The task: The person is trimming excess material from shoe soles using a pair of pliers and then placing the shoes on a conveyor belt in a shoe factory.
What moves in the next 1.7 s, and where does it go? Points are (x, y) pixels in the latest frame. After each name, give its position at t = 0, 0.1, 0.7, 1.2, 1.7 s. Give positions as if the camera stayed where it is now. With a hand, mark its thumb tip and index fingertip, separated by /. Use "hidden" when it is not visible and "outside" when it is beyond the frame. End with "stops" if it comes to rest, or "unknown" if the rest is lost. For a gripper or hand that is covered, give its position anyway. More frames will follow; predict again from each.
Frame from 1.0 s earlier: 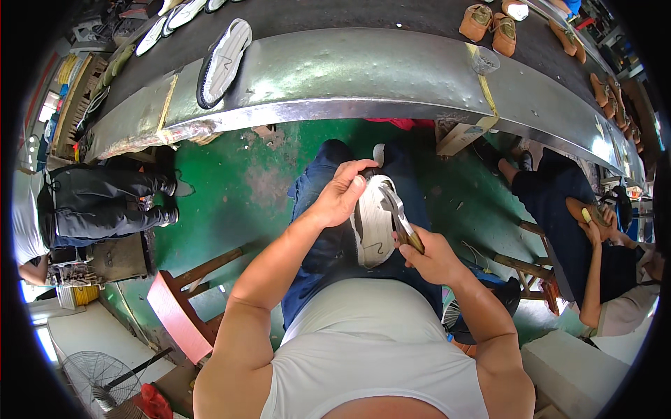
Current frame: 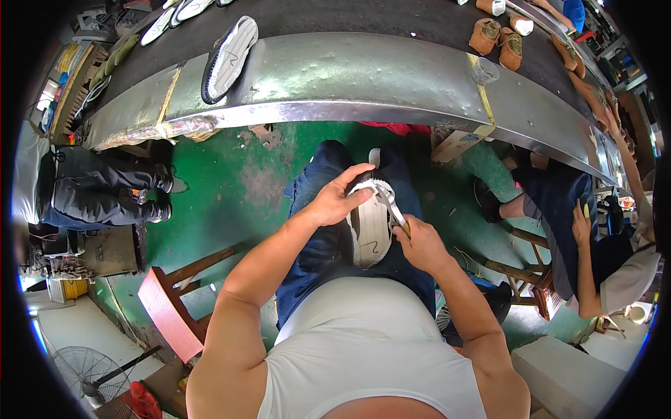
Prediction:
metal lasting pliers: (395, 212) (399, 216) (405, 183) (443, 216) (400, 243)
left hand: (370, 192)/(375, 170) (372, 190)/(375, 169) (372, 186)/(376, 162) (364, 184)/(360, 179) (359, 245)/(355, 208)
right hand: (397, 230)/(401, 220) (405, 232)/(410, 222) (408, 191)/(402, 202) (438, 229)/(426, 230) (409, 260)/(404, 238)

